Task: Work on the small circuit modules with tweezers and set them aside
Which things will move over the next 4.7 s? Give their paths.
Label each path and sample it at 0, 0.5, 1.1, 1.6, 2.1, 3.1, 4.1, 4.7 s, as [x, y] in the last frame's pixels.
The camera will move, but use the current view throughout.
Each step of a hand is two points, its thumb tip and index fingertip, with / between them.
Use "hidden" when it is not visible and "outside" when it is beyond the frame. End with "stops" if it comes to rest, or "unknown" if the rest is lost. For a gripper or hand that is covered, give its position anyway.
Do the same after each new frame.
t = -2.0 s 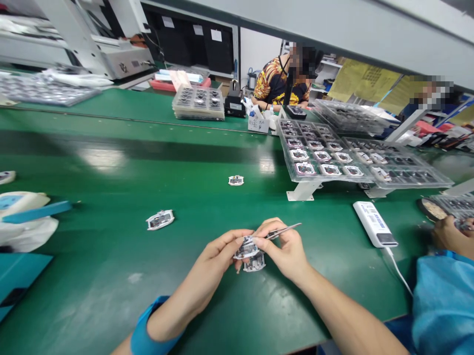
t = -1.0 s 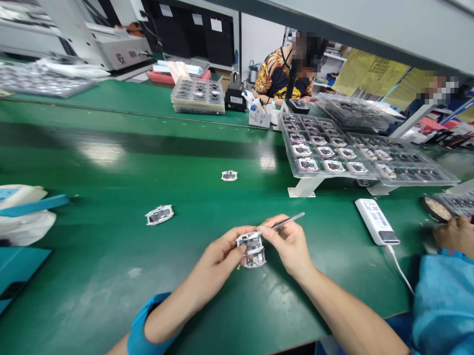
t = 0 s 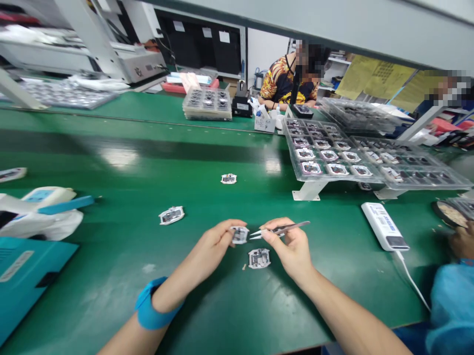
metal tweezers: [280, 230] [280, 234] [291, 225] [291, 225] [284, 251] [286, 225] stops
small white circuit module: [238, 235] [209, 231] [174, 227] stops
small white circuit module: [228, 178] [228, 178] [238, 202] [254, 235] [246, 237] [248, 241] stops
left hand: [233, 227]/[243, 227] [199, 203]/[198, 199] [247, 206]/[239, 197] [259, 246]/[256, 223] [256, 248]/[256, 223] [254, 240]/[257, 232] [258, 246]/[259, 230] [258, 245]/[259, 230]
right hand: [263, 232]/[264, 230] [261, 237]/[262, 236] [273, 226]/[272, 224] [268, 226]/[270, 225] [256, 245]/[255, 249] [265, 229]/[269, 229] stops

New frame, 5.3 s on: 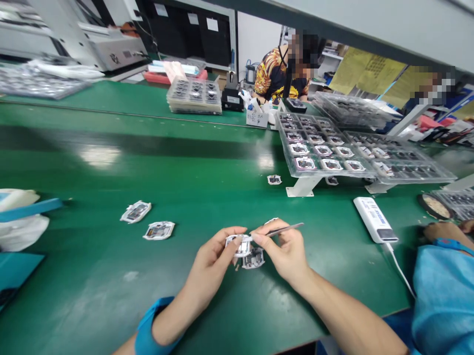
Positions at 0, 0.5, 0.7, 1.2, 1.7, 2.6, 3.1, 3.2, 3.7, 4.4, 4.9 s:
metal tweezers: [278, 231] [275, 229] [275, 227] [277, 225] [278, 226] [269, 238] [271, 247] [274, 244] [283, 222] [276, 229] [278, 228]
small white circuit module: [239, 246] [242, 247] [244, 248] [246, 246] [245, 247] [202, 216] [177, 214] stops
small white circuit module: [274, 179] [274, 179] [274, 179] [274, 179] [274, 179] [274, 179] [274, 179] [279, 173] [281, 235] [230, 243] [231, 242]
left hand: [248, 236]/[247, 233] [241, 234]/[249, 235] [242, 236]/[249, 237] [243, 241]/[251, 237] [245, 247]/[253, 237] [201, 216]/[209, 207] [256, 184]/[250, 173] [260, 181]/[256, 173] [249, 231]/[252, 223] [247, 241]/[254, 235] [248, 240]/[250, 232]
right hand: [253, 235]/[256, 237] [251, 237]/[255, 237] [252, 235]/[256, 236] [255, 230]/[259, 232] [255, 234]/[259, 234] [247, 243]/[250, 244] [248, 248]/[251, 248] [250, 245]/[252, 245] [264, 224]/[266, 223] [256, 234]/[260, 232] [258, 233]/[261, 232]

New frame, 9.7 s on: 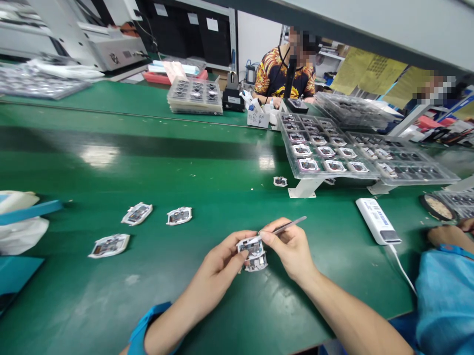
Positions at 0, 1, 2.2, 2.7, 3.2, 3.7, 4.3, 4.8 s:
metal tweezers: [283, 227] [281, 229] [286, 251] [289, 229] [280, 236] [284, 228] [284, 226] [284, 224]
small white circuit module: [251, 248] [240, 241] [173, 245] stops
small white circuit module: [280, 181] [280, 181] [267, 179] [260, 246] [246, 248] [245, 243] stops
left hand: [249, 249]/[257, 237] [238, 231]/[248, 233] [274, 183]/[267, 176] [262, 242]/[259, 237] [252, 250]/[255, 239] [248, 238]/[253, 232] [253, 240]/[255, 230] [256, 245]/[257, 231]
right hand: [260, 233]/[264, 234] [261, 232]/[264, 230] [263, 249]/[263, 252] [267, 231]/[269, 230] [258, 240]/[259, 240] [262, 232]/[264, 232] [264, 228]/[267, 228] [262, 229]/[267, 229]

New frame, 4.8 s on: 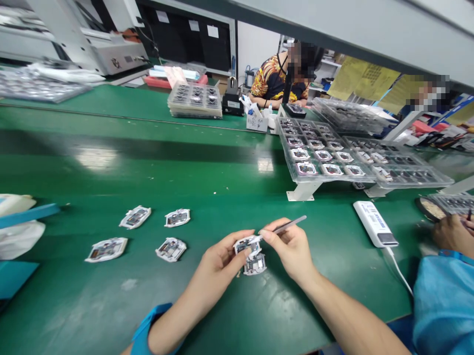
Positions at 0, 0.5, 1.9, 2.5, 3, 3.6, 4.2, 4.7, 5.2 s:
left hand: [255, 248]/[256, 235] [254, 251]/[256, 235] [253, 241]/[253, 236] [252, 240]/[250, 236] [246, 236]/[252, 238] [247, 242]/[252, 238] [254, 249]/[256, 238] [251, 248]/[258, 239] [249, 245]/[255, 242]

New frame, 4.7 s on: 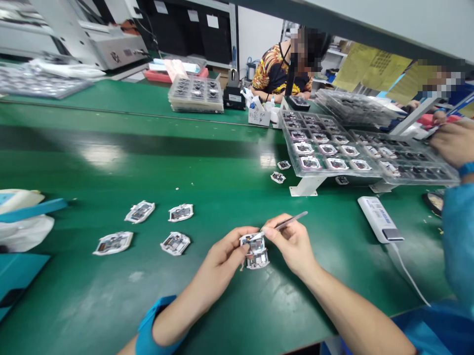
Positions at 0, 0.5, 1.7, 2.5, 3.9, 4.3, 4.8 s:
metal tweezers: [286, 222] [285, 225] [288, 224] [287, 224] [296, 225] [279, 239] [286, 226]
small white circuit module: [253, 244] [252, 245] [254, 245] [239, 233] [191, 228] stops
small white circuit module: [278, 177] [278, 177] [278, 177] [278, 177] [263, 210] [248, 241] [249, 244]
left hand: [254, 242]/[261, 234] [251, 240]/[258, 237] [252, 246]/[261, 238] [246, 240]/[245, 227] [267, 216]/[258, 199] [257, 252]/[253, 223] [254, 240]/[256, 228]
right hand: [263, 228]/[267, 231] [263, 230]/[265, 232] [264, 230]/[266, 232] [270, 225]/[273, 225] [276, 225]/[276, 225] [257, 239]/[258, 242] [267, 226]/[268, 227]

